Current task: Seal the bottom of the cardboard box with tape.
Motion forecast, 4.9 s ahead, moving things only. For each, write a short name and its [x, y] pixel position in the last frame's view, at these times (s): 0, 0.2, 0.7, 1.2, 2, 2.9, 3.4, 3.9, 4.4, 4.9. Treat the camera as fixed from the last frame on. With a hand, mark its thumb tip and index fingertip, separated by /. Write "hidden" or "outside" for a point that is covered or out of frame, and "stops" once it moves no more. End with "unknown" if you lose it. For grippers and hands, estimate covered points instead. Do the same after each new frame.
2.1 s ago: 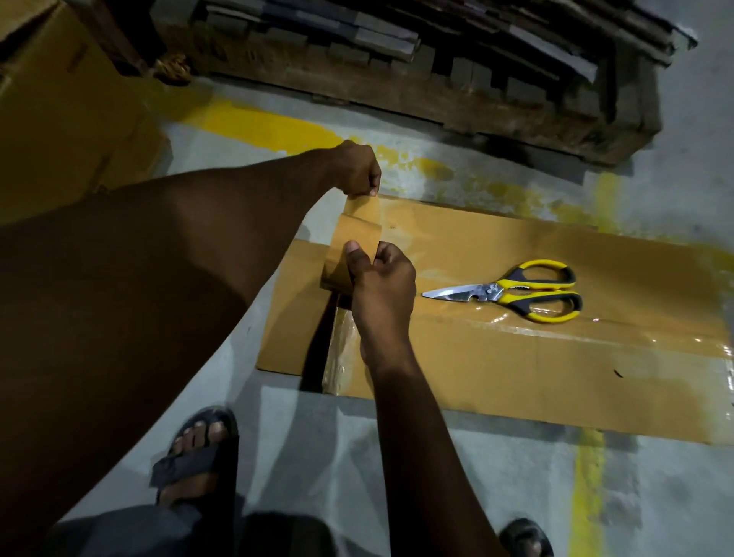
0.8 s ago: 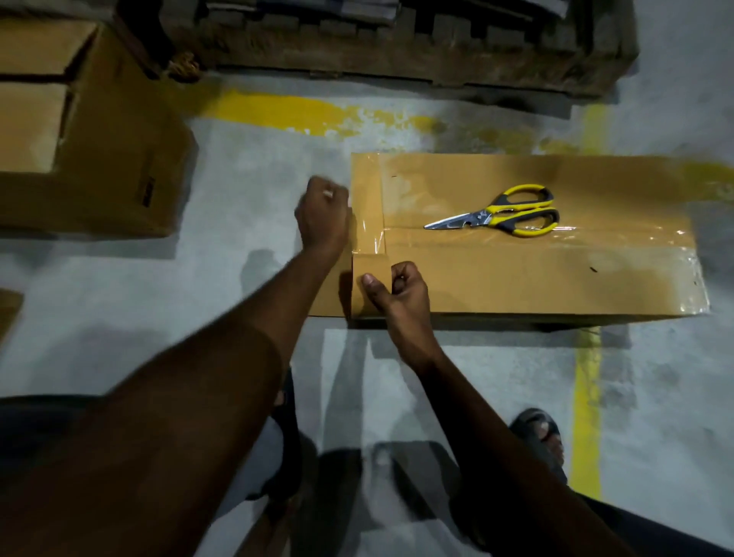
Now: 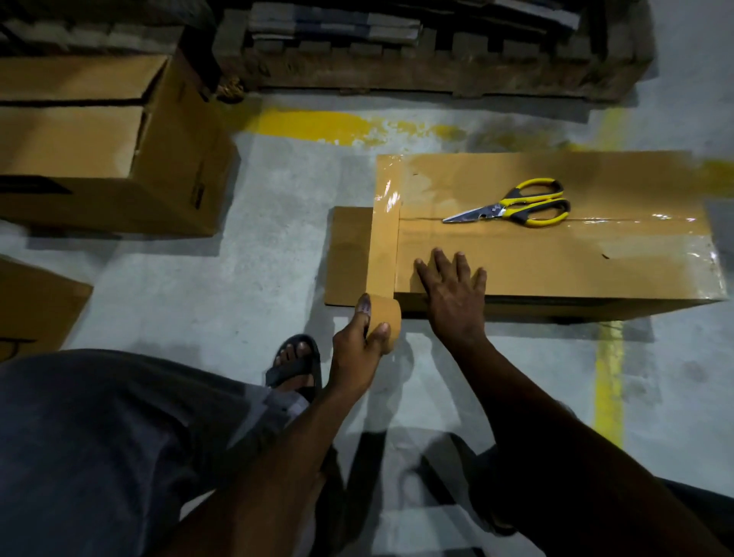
brown packing tape roll: [382, 322] [382, 323] [380, 329] [382, 349] [379, 355] [378, 361] [376, 361] [377, 362] [377, 363] [356, 363]
yellow and black scissors: [507, 208] [507, 208] [507, 208] [507, 208] [497, 212] [479, 307] [453, 317] [434, 319] [434, 320] [447, 336]
left hand: [380, 319]/[368, 312] [376, 318]/[373, 329] [377, 318]/[377, 335] [381, 335]/[365, 329] [382, 333]/[387, 314] [378, 332]/[391, 328] [377, 333]/[389, 329] [377, 333]/[389, 329] [376, 334]/[389, 330] [362, 350]/[384, 340]
right hand: [430, 299]/[424, 257] [430, 300]/[425, 258] [420, 304]/[404, 259] [404, 313]/[383, 267] [500, 259]/[491, 229] [494, 345]/[502, 327] [460, 336]/[474, 331] [442, 337]/[459, 332] [441, 339]/[463, 330] [450, 358]/[486, 347]

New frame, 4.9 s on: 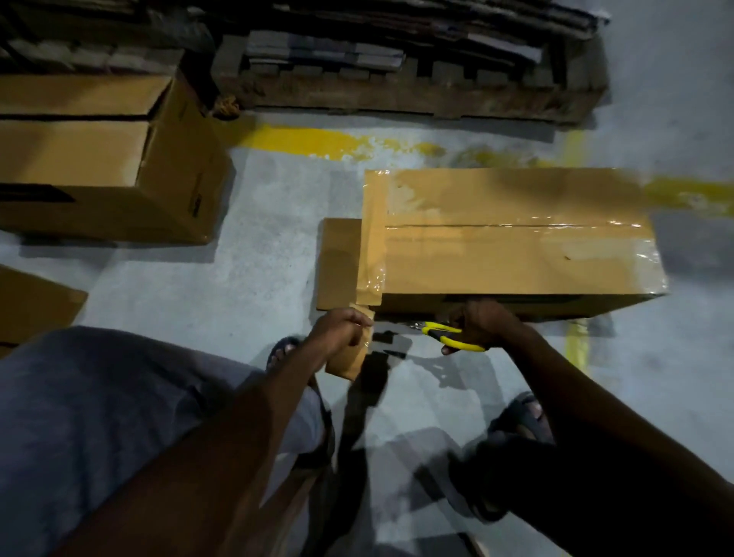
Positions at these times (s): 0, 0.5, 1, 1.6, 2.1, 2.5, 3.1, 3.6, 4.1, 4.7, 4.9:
brown packing tape roll: [349, 353] [290, 244] [301, 210] [297, 216] [300, 214] [297, 211] [324, 216] [306, 214] [303, 219] [314, 222] [325, 220]
yellow and black scissors: [430, 328] [432, 259] [459, 230] [470, 236] stops
left hand: [354, 341]/[374, 330] [287, 230]/[326, 212] [298, 185]/[329, 160] [293, 192]/[321, 164] [295, 193]/[320, 165] [294, 187]/[315, 159] [325, 189]/[341, 172] [312, 188]/[323, 182] [302, 192]/[322, 165] [317, 191]/[334, 163] [324, 192]/[348, 165]
right hand: [433, 347]/[466, 338] [437, 270]/[453, 266] [423, 252]/[439, 240] [369, 300]/[378, 259] [341, 277]/[351, 267] [351, 229]/[370, 217] [368, 182]/[375, 176] [358, 184]/[375, 192] [360, 276]/[366, 263] [364, 295]/[357, 264] [366, 292]/[355, 253]

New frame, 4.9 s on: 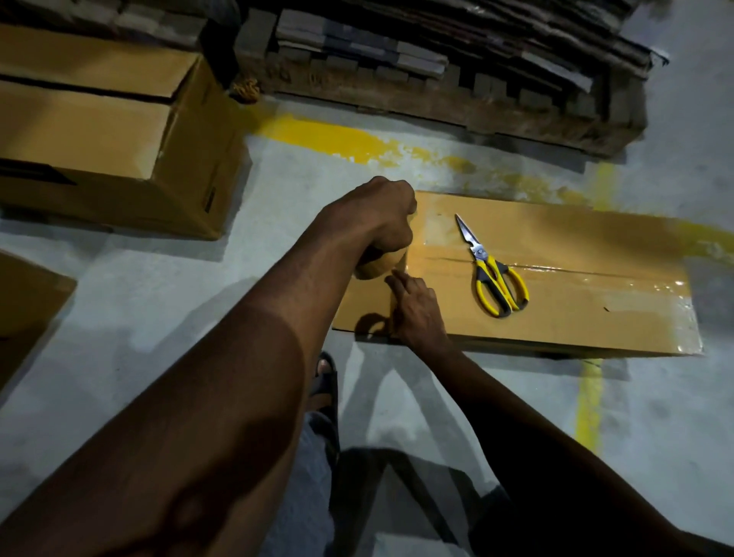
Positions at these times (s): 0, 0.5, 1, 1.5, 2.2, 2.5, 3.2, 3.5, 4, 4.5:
brown packing tape roll: [380, 257] [480, 280] [518, 287] [521, 292] [588, 275] [605, 250] [615, 248] [614, 251] [611, 292] [589, 367]
long cardboard box: [547, 274] [547, 274] [533, 277] [485, 265] [434, 265] stops
left hand: [387, 230]/[410, 198] [462, 253]/[489, 221] [477, 268]/[507, 237] [483, 272]/[510, 242] [564, 238]/[574, 224] [572, 215]/[584, 208] [540, 221]/[558, 221] [542, 223]/[540, 230] [545, 223]/[540, 218] [547, 224]/[542, 222]
right hand: [397, 322]/[389, 280] [501, 291]/[502, 272] [613, 291]/[639, 282] [575, 291]/[611, 286] [579, 270]/[561, 281] [576, 253]/[572, 260] [591, 242]/[585, 242] [589, 245]/[590, 251] [580, 290]/[581, 298] [592, 349]/[582, 382]

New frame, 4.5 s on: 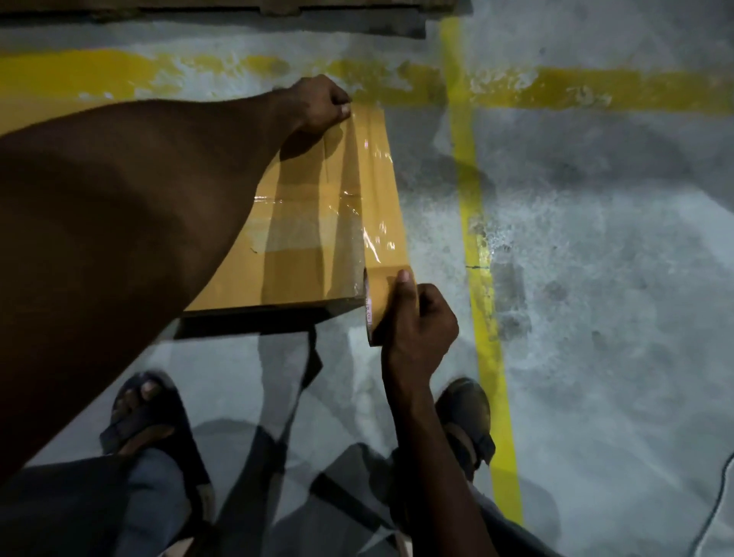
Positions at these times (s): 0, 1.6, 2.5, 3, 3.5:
brown packing tape roll: [389, 304] [383, 339] [363, 365] [363, 365] [402, 356]
yellow and black scissors: [348, 175] [348, 175] [195, 182] [292, 210] [294, 216]
left hand: [349, 108]/[350, 109] [362, 278]/[381, 228] [141, 392]/[157, 321] [223, 364]/[239, 321] [401, 350]/[391, 344]
right hand: [408, 270]/[408, 320] [404, 303]/[423, 276] [167, 245]/[164, 225] [290, 252]/[298, 215] [331, 261]/[329, 222]

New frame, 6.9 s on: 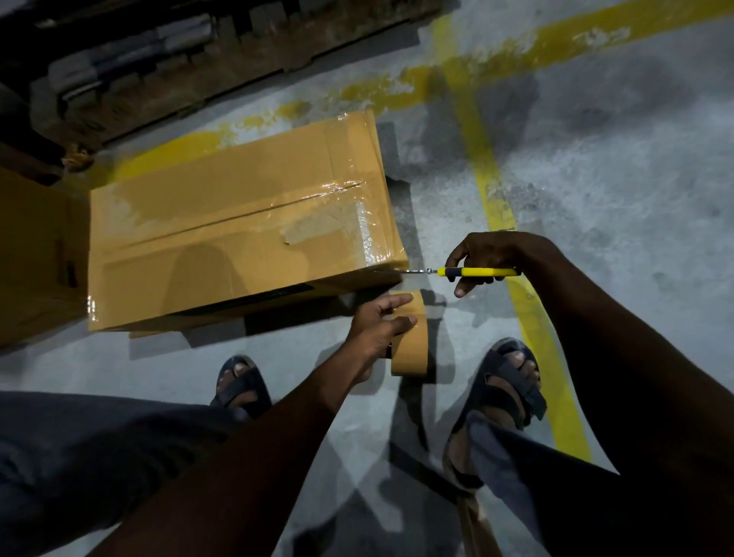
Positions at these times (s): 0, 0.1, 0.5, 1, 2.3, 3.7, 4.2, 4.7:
brown packing tape roll: [408, 342] [412, 349] [388, 342] [232, 223] [232, 208] [245, 200] stops
yellow and black scissors: hidden [449, 275] [475, 274] [359, 191] [313, 202] stops
left hand: [415, 320]/[416, 297] [421, 327]/[422, 304] [381, 338]/[412, 303] [237, 191]/[274, 153] [234, 179]/[268, 144] [248, 163]/[273, 131] [249, 161]/[274, 130] [247, 159]/[273, 125]

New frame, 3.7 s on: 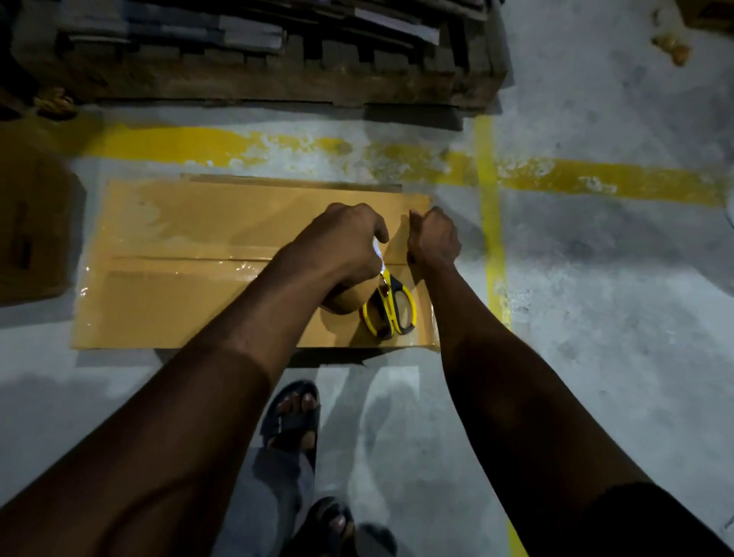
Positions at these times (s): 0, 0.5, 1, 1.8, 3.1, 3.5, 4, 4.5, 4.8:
brown packing tape roll: [349, 291] [353, 290] [356, 291] [312, 301] [325, 307] [332, 313] [351, 335] [418, 542] [420, 508]
yellow and black scissors: [385, 284] [385, 284] [385, 284] [385, 284] [385, 284] [385, 284] [415, 325] [545, 488] [549, 490]
left hand: [364, 258]/[387, 228] [363, 254]/[387, 227] [365, 255]/[390, 224] [329, 279]/[368, 243] [345, 286]/[380, 248] [358, 277]/[380, 249] [380, 300]/[412, 273] [427, 496]/[484, 431] [428, 480]/[478, 408]
right hand: [417, 210]/[431, 219] [416, 200]/[432, 183] [423, 203]/[428, 205] [415, 347]/[427, 343] [419, 330]/[435, 344] [400, 307]/[426, 288] [401, 336]/[429, 318] [552, 546]/[518, 438] [571, 548]/[524, 442]

